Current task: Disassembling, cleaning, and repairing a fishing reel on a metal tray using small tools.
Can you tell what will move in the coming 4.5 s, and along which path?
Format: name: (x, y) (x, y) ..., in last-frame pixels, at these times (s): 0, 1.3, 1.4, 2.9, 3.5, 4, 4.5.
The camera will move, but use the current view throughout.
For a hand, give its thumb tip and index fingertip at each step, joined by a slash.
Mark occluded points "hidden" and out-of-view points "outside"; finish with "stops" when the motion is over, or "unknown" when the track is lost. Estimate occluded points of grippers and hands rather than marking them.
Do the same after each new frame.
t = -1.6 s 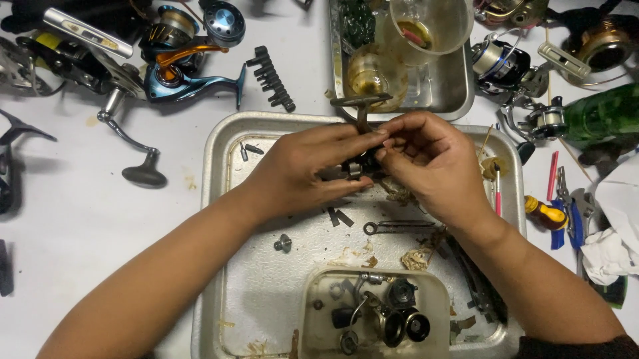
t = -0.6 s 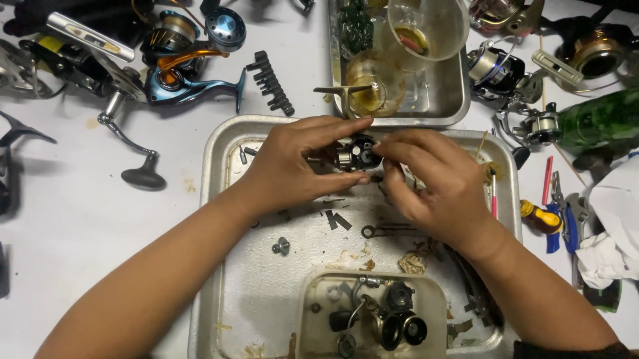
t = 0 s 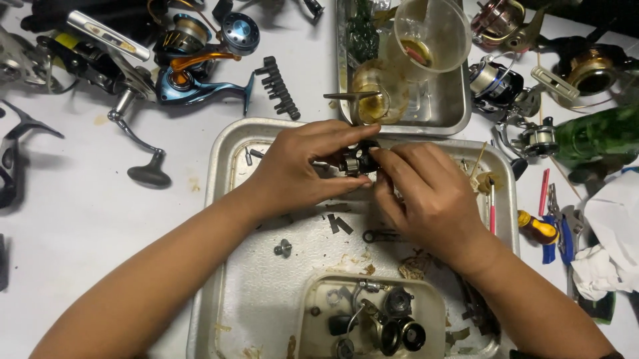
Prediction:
fishing reel body with foot: (358, 157) (363, 147) (355, 131) hidden (323, 98) (321, 94) (339, 114)
left hand: (369, 188)/(376, 130) (369, 176)/(375, 119) (362, 158)/(364, 104) (346, 134)/(334, 122) (337, 111)/(300, 116) (337, 115)/(326, 60) (351, 143)/(344, 81)
right hand: (384, 168)/(376, 151) (424, 152)/(412, 152) (459, 138)/(448, 139) (477, 209)/(477, 204) (316, 184)/(306, 179) (314, 171)/(313, 168) (366, 149)/(358, 143)

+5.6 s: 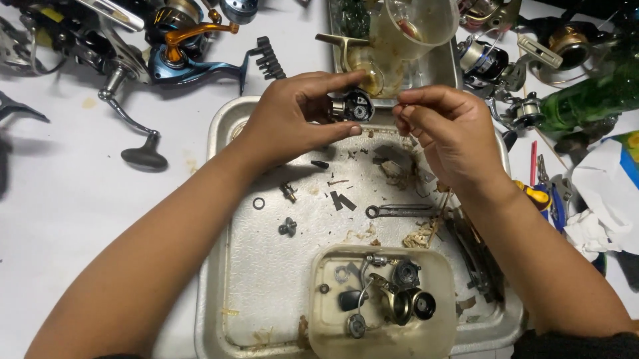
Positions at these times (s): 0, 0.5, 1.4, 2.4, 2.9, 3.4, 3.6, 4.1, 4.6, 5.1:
fishing reel body with foot: (352, 103) (354, 113) (351, 118) (353, 118) (352, 114) stops
tiny metal screw: (398, 103) (372, 113) hidden hidden hidden hidden hidden hidden hidden hidden
left hand: (359, 133)/(365, 73) (359, 144)/(372, 89) (360, 151)/(374, 94) (359, 149)/(373, 92) (362, 143)/(371, 87) (353, 134)/(360, 81) stops
right hand: (405, 112)/(403, 97) (375, 123)/(377, 109) (369, 128)/(367, 116) (368, 118)/(368, 112) (365, 116)/(371, 112) (524, 139)/(541, 120) (512, 208)/(510, 196) (553, 225)/(536, 199) (501, 232)/(504, 226) (494, 202)/(500, 201)

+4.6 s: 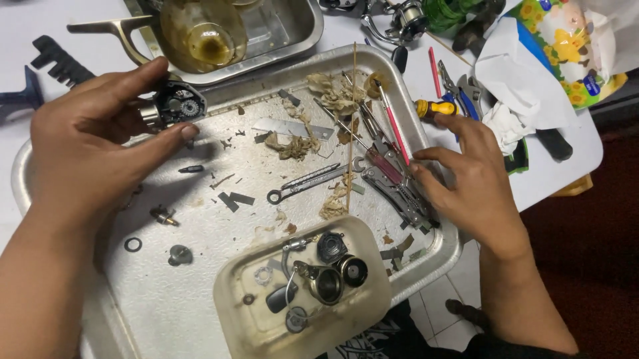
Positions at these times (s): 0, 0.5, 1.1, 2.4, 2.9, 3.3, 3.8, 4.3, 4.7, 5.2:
fishing reel body with foot: (174, 100) (172, 103) (173, 103) (172, 105) (169, 106) (172, 109) (182, 119) stops
long screwdriver with red and clear handle: (373, 128) (373, 128) (373, 128) (450, 123) (471, 111) (438, 49) (305, 42) (301, 44) (284, 44) (256, 52)
left hand: (194, 132)/(162, 62) (193, 133)/(161, 62) (194, 132)/(163, 63) (195, 131)/(165, 66) (191, 133)/(168, 69) (195, 137)/(180, 75) (198, 144)/(191, 92) (197, 144)/(191, 100) (199, 144)/(193, 101) (201, 141)/(195, 104)
right hand: (414, 164)/(417, 156) (401, 135)/(408, 130) (400, 157)/(403, 151) (471, 126)/(467, 118) (505, 113)/(495, 104) (487, 65)/(484, 22) (344, 28)/outside (340, 34)/outside (318, 31)/outside (278, 36)/outside

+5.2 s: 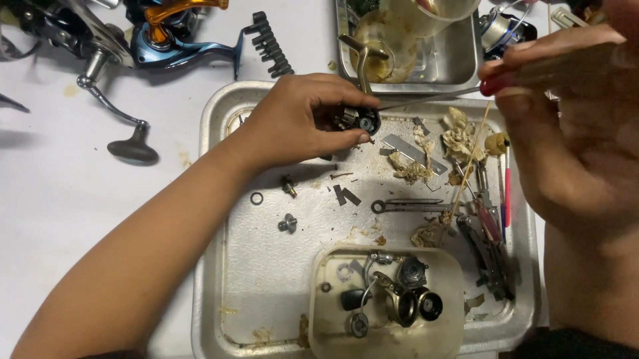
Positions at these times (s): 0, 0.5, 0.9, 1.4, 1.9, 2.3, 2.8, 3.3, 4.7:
fishing reel body with foot: (359, 115) (358, 111) (356, 107) (354, 107) (350, 105) (353, 110) (357, 105) (356, 101) (360, 98)
long screwdriver with red and clear handle: (479, 89) (489, 82) (489, 86) (484, 92) (467, 141) (461, 150) (465, 150) (461, 155) (456, 158)
left hand: (367, 138)/(379, 107) (366, 137)/(377, 103) (364, 133)/(373, 95) (360, 131)/(369, 94) (353, 128)/(365, 92) (355, 131)/(368, 99) (354, 126)/(371, 95) (354, 123)/(371, 90) (362, 124)/(354, 100)
right hand: (517, 85)/(529, 49) (567, 76)/(601, 14) (558, 83)/(623, 14) (530, 98)/(555, 67) (475, 169)/(503, 132) (476, 167)/(487, 145) (483, 167)/(483, 153) (468, 176)/(471, 151) (470, 177)/(453, 159)

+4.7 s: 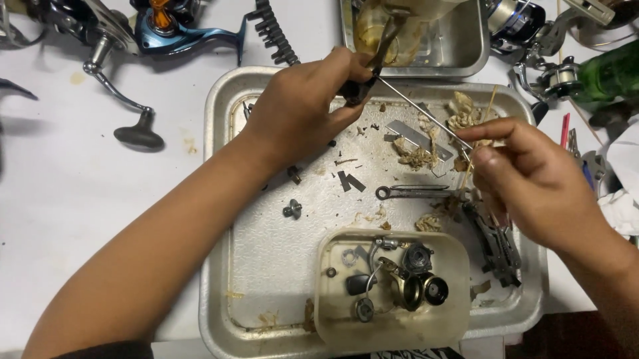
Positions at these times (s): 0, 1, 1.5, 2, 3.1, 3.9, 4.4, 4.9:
fishing reel body with foot: (364, 80) (378, 79) (382, 79) (384, 79) (384, 81) (388, 81) (358, 84) (324, 87)
long screwdriver with red and clear handle: (461, 142) (443, 125) (436, 134) (445, 146) (448, 147) (446, 146) (482, 181) (499, 229)
left hand: (366, 108)/(358, 81) (369, 109)/(374, 71) (366, 111)/(379, 65) (370, 111)/(384, 68) (372, 115)/(381, 76) (375, 112)/(376, 97) unknown
right hand: (476, 159)/(458, 143) (464, 153)/(450, 134) (457, 162)/(446, 140) (464, 164)/(451, 148) (457, 159)/(439, 139) (454, 156)/(442, 143) (492, 196)/(481, 173) (506, 261)/(503, 237)

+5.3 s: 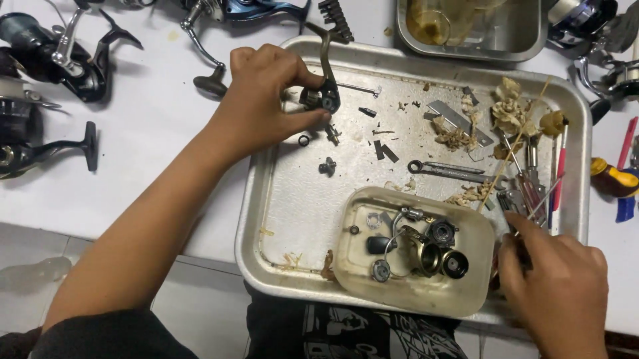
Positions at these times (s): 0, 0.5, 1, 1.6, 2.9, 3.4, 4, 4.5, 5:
fishing reel body with foot: (323, 92) (328, 95) (336, 106) stops
long screwdriver with red and clear handle: (534, 211) (506, 212) (504, 229) stops
left hand: (325, 119)/(314, 89) (333, 123)/(323, 96) (339, 129)/(362, 70) (380, 104)/(395, 18) (19, 37)/outside (48, 62)/outside (371, 111)/(387, 56) (423, 129)/(439, 89) (408, 123)/(422, 76)
right hand: (511, 244)/(511, 219) (505, 238)/(506, 219) (556, 226)/(572, 208) outside unknown

